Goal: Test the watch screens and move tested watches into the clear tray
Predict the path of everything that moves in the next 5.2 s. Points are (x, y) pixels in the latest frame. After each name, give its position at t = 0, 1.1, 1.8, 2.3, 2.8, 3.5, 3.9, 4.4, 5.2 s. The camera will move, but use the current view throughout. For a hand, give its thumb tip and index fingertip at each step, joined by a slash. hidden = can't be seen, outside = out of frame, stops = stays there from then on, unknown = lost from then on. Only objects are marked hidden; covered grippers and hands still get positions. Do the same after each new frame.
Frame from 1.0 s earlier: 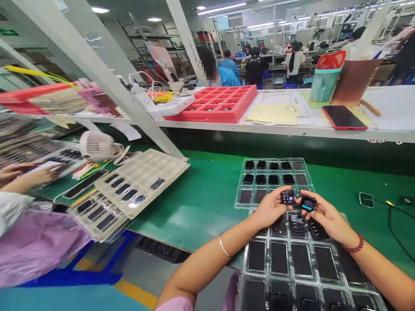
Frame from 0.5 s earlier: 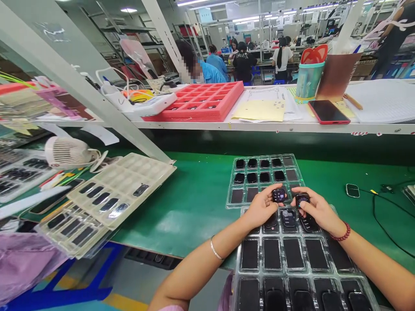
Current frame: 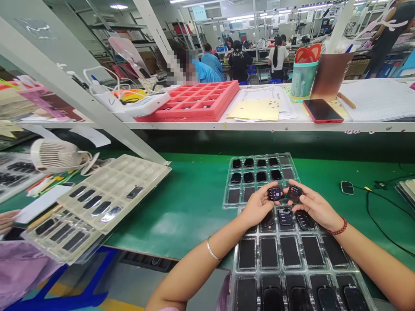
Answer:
black smartwatch body: (276, 194) (276, 194) (277, 196) (276, 193) (276, 197) (275, 204) stops
black smartwatch body: (295, 194) (295, 193) (298, 196) (297, 196) (298, 201) stops
left hand: (274, 206)/(278, 183) (275, 206)/(280, 184) (276, 194)/(279, 183) (275, 195)/(279, 184) (277, 208)/(282, 190) (279, 198)/(282, 193) (281, 203)/(281, 191) (279, 209)/(282, 193) (279, 201)/(283, 195)
right hand: (298, 195)/(290, 181) (297, 196)/(289, 184) (294, 203)/(289, 189) (294, 204)/(289, 190) (294, 208)/(288, 195) (294, 199)/(287, 197) (289, 204)/(285, 192) (291, 209)/(285, 190) (294, 200)/(287, 195)

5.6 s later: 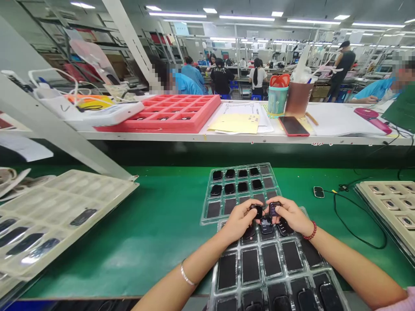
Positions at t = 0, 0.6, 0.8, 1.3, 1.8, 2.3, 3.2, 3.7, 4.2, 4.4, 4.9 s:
left hand: (260, 210)/(263, 206) (261, 212)/(263, 204) (262, 215)/(262, 203) (260, 216)/(262, 202) (260, 214)/(261, 202) (257, 219)/(261, 200) (261, 215)/(262, 201) (262, 212)/(261, 207) (257, 204)/(261, 203) (257, 205)/(260, 199) (260, 214)/(262, 199)
right hand: (272, 207)/(266, 204) (273, 209)/(267, 202) (274, 210)/(267, 199) (273, 213)/(265, 202) (273, 214)/(266, 202) (274, 216)/(266, 200) (272, 215)/(265, 202) (273, 211)/(265, 205) (272, 212)/(271, 214) (272, 212)/(270, 210) (273, 214)/(269, 202)

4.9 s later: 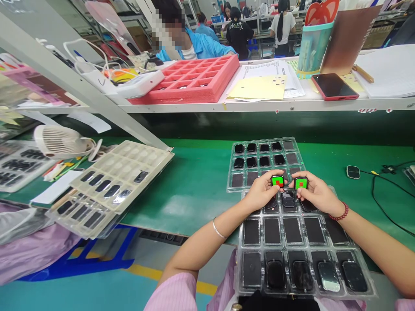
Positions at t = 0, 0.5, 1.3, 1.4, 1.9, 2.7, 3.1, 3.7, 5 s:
black smartwatch body: (278, 181) (277, 183) (276, 182) (276, 182) (276, 181) (277, 176) (271, 171) (278, 180) (278, 181)
black smartwatch body: (301, 183) (302, 185) (301, 184) (299, 184) (298, 184) (300, 177) (309, 170) (303, 183) (302, 184)
left hand: (282, 188)/(284, 174) (284, 186)/(284, 180) (280, 192)/(283, 176) (281, 191)/(283, 175) (280, 190)/(283, 175) (283, 186)/(280, 169) (270, 167)/(281, 175) (282, 186)/(283, 173) (281, 189)/(285, 176)
right hand: (296, 190)/(292, 177) (297, 189)/(293, 184) (297, 191)/(292, 181) (297, 192)/(292, 179) (297, 189)/(289, 176) (299, 183)/(293, 167) (313, 168)/(297, 172) (296, 189)/(294, 178) (298, 191)/(293, 180)

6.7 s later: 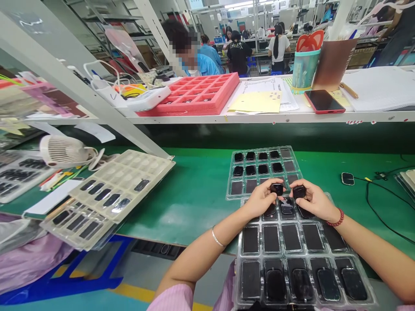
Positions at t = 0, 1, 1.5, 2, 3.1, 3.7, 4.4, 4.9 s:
black smartwatch body: (277, 189) (315, 276) outside (279, 186) (276, 193) (264, 197) (276, 190) (278, 187)
black smartwatch body: (299, 192) (301, 189) (303, 188) hidden (316, 194) (304, 191) (296, 189) (293, 186)
left hand: (279, 196)/(284, 182) outside/(339, 253) unknown
right hand: (296, 200)/(291, 189) (294, 195)/(287, 188) (310, 183)/(300, 178) unknown

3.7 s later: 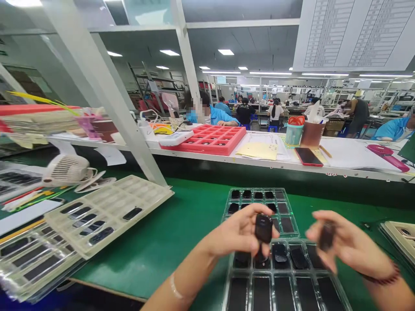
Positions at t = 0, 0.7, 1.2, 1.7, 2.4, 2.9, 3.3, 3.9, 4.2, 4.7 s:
black smartwatch body: (263, 228) (271, 231) (273, 226) (276, 231) (278, 231) (274, 226) (272, 229) (251, 227) (246, 224) (244, 285)
black smartwatch body: (296, 230) (289, 231) (287, 227) (285, 232) (287, 232) (286, 226) (288, 230) (311, 225) (300, 224) (314, 251)
left hand: (255, 260)/(266, 224) (277, 240)/(277, 228) (277, 229)/(278, 217) (279, 239)/(277, 223) (280, 237)/(276, 225) (279, 230)/(277, 221) (277, 238)/(277, 226) (254, 228)/(255, 224) (248, 223)/(248, 221) (247, 274)/(249, 274)

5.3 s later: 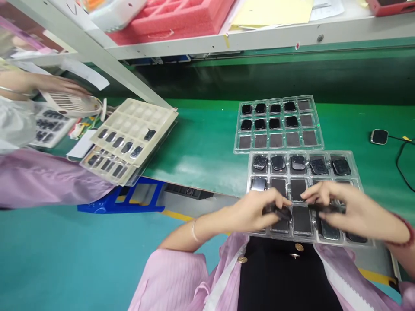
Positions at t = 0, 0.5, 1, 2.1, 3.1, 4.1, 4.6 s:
black smartwatch body: (280, 213) (293, 139) (292, 141) (291, 145) (290, 147) (289, 146) (289, 150)
black smartwatch body: (320, 207) (314, 140) (311, 142) (316, 148) (312, 149) stops
left hand: (282, 212)/(285, 208) (293, 139)/(297, 128) (291, 145)/(298, 133) (290, 153)/(297, 139) (295, 147)/(298, 137) (296, 143)/(298, 142) (293, 148)/(298, 145)
right hand: (317, 210)/(322, 207) (318, 143)/(309, 131) (313, 142)/(305, 135) (309, 155)/(304, 143) (309, 150)/(302, 142) stops

